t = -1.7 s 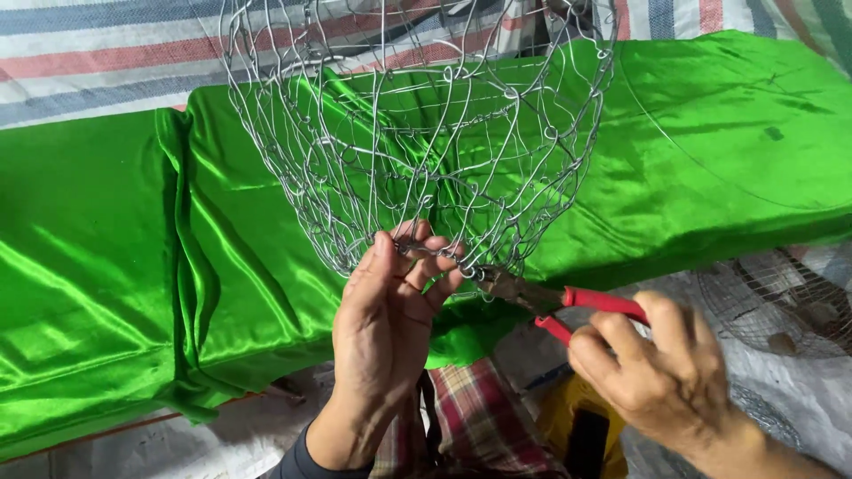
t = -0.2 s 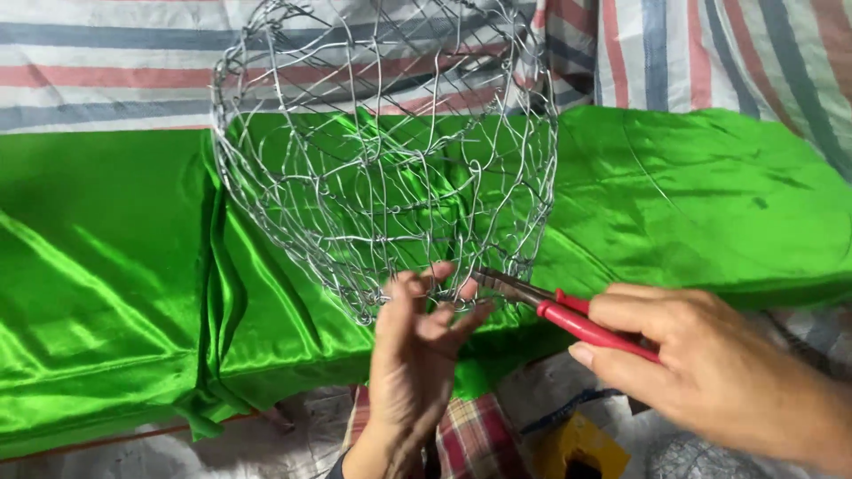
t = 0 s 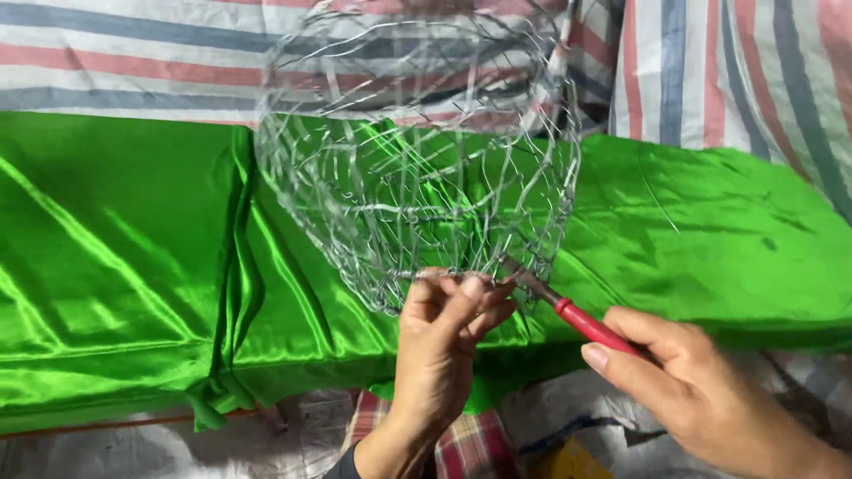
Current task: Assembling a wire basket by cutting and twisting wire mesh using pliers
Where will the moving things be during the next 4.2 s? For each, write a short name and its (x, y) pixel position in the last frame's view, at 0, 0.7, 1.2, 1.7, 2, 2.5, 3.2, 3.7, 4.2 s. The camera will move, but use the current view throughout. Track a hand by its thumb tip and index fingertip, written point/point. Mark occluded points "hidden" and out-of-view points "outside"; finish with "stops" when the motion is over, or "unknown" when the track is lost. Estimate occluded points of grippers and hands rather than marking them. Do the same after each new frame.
silver wire mesh basket: (419, 153) (424, 152) (403, 155) (423, 165) (414, 154) (415, 152) (410, 142) (394, 136) (397, 130)
red-handled cutting pliers: (564, 307) (558, 324) (544, 315) (567, 317) (580, 317) (586, 266) (570, 272) stops
left hand: (473, 286)/(461, 293) (442, 251)/(477, 249) (421, 258)/(437, 217) (447, 270)/(462, 231) (432, 269)/(444, 228) (405, 245)/(440, 213) (378, 216)/(427, 226) (382, 220)/(426, 208) (386, 223)/(429, 206)
right hand: (592, 352)/(621, 379) (600, 365)/(575, 370) (563, 375)/(564, 378) (582, 372)/(598, 370) (610, 381)/(598, 348) (576, 292)/(591, 297) (493, 237)/(451, 229) (460, 256)/(452, 218) (451, 241)/(451, 221)

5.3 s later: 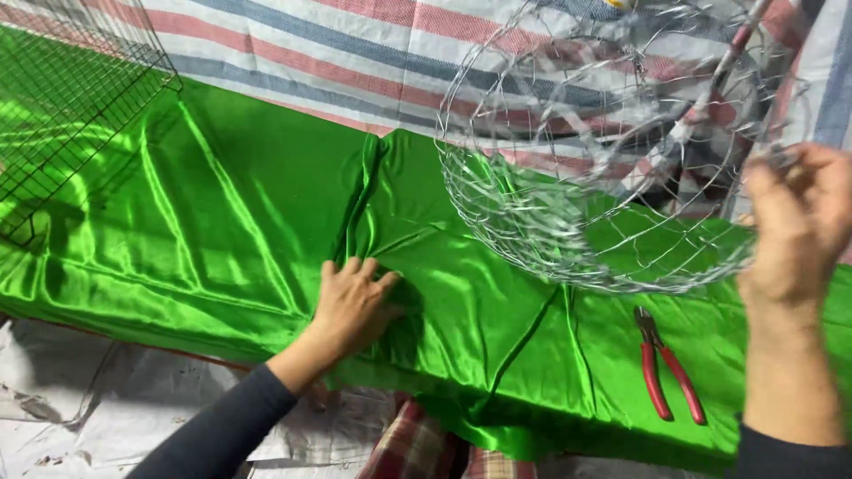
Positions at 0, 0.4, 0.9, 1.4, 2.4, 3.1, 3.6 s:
silver wire mesh basket: (606, 140) (580, 223) (529, 247) (521, 222) (482, 211) (559, 233) (551, 255)
left hand: (401, 312)/(392, 280) (392, 225)/(395, 199) (368, 223)/(352, 200) (395, 143)/(401, 131) (370, 148)/(387, 139) (398, 152)/(416, 149) (408, 203)/(402, 196)
right hand: (753, 171)/(780, 157) (757, 172)/(721, 190) (703, 199)/(663, 178) (693, 148)/(642, 103) (618, 142)/(590, 111) (712, 298)/(679, 251) (681, 295)/(655, 266)

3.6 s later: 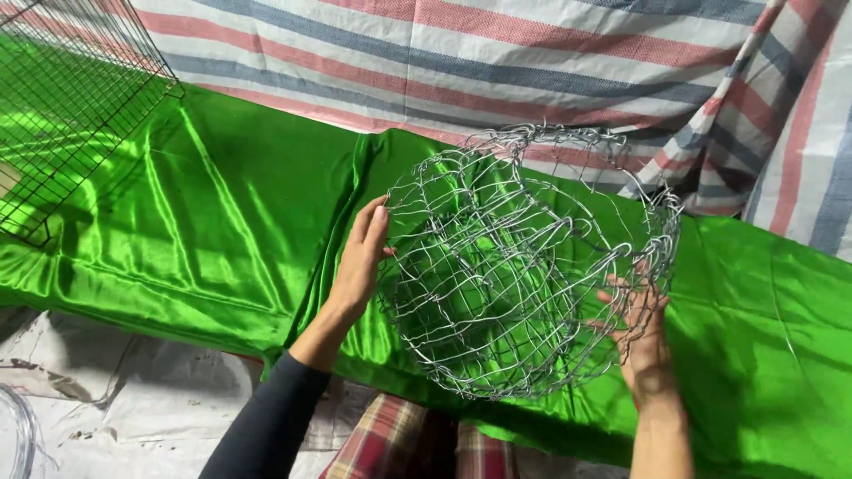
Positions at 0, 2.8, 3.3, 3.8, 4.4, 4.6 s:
red-handled cutting pliers: hidden (715, 456) (608, 470) (545, 460) (524, 434) (541, 445)
right hand: (667, 300)/(646, 268) outside outside outside outside outside

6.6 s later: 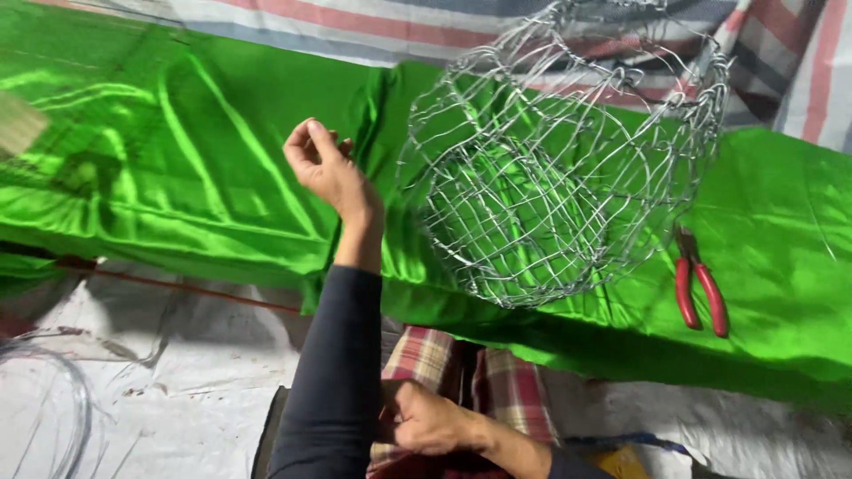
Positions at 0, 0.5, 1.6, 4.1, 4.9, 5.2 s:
silver wire mesh basket: (559, 149) (559, 149) (538, 127) (586, 179) (558, 153) (554, 155)
left hand: (309, 129)/(312, 127) (391, 117)/(389, 116) (403, 46)/(441, 55) (409, 74)/(405, 83) (422, 196)/(406, 166) (421, 196)/(411, 168)
right hand: (391, 431)/(357, 433) outside (686, 33)/(661, 4) (789, 221)/(772, 183) (677, 270)/(632, 247) (667, 271)/(623, 260)

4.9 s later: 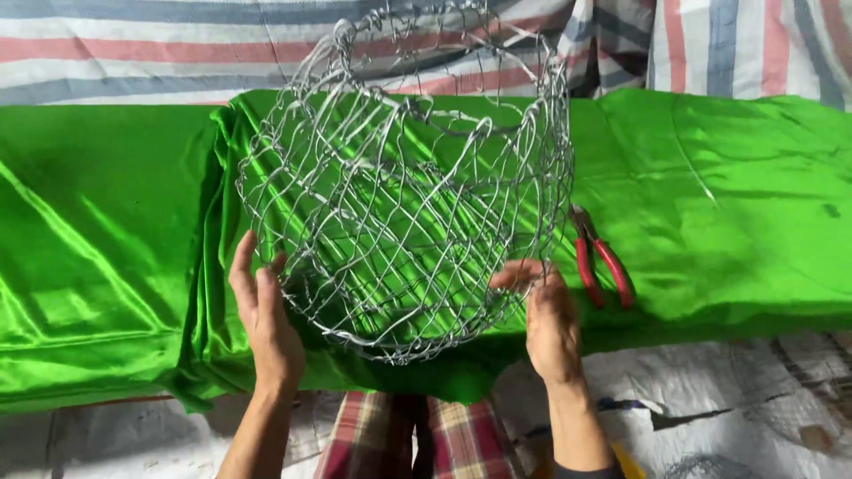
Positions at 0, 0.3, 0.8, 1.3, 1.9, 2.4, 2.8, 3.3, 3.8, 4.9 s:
silver wire mesh basket: (410, 186) (404, 190) (392, 185) (405, 189) (389, 189) (393, 186) (391, 187) (414, 159) (414, 162) (401, 160)
left hand: (262, 274)/(244, 238) (256, 278)/(252, 239) (246, 279)/(255, 238) (257, 275)/(248, 240) (252, 271)/(254, 252) (262, 272)/(264, 255) (252, 277)/(228, 252) (262, 218)/(245, 187) (308, 262)/(261, 224) (347, 296)/(360, 280)
right hand: (552, 285)/(512, 263) (539, 292)/(503, 282) (516, 291)/(501, 302) (530, 286)/(499, 300) (511, 293)/(488, 321) (509, 292)/(492, 315) (580, 251)/(562, 238) (550, 237)/(554, 196) (533, 248)/(546, 208) (431, 289)/(492, 239)

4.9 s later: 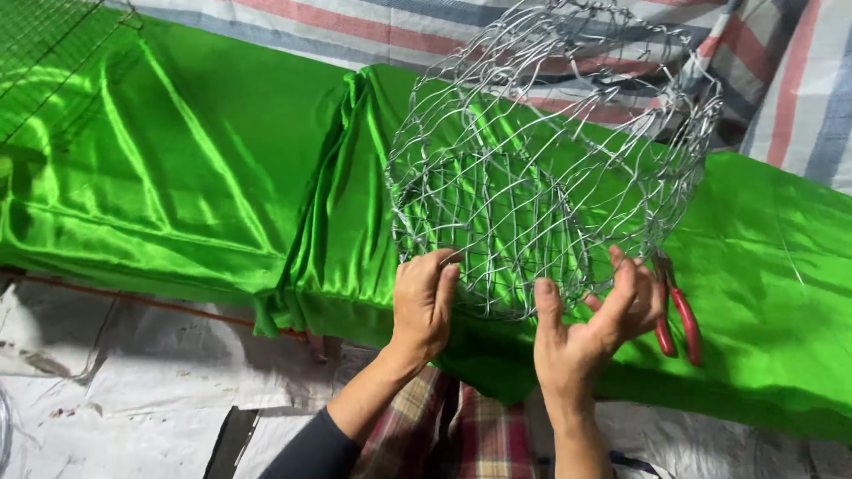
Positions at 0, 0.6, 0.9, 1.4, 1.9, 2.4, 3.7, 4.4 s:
silver wire mesh basket: (549, 160) (536, 165) (535, 163) (543, 167) (552, 178) (563, 199) (551, 193) (610, 191)
left hand: (453, 269)/(461, 259) (492, 196)/(465, 155) (488, 191)/(460, 154) (442, 152)/(432, 124) (416, 56)/(438, 72) (373, 131)/(404, 150) (380, 110)/(407, 101) (422, 233)/(417, 183)
right hand: (547, 283)/(616, 254) (502, 282)/(575, 259) (506, 281)/(577, 261) (513, 288)/(585, 263) (709, 249)/(685, 221) (721, 192)/(674, 162) (695, 180)/(658, 149) (750, 182)/(711, 140)

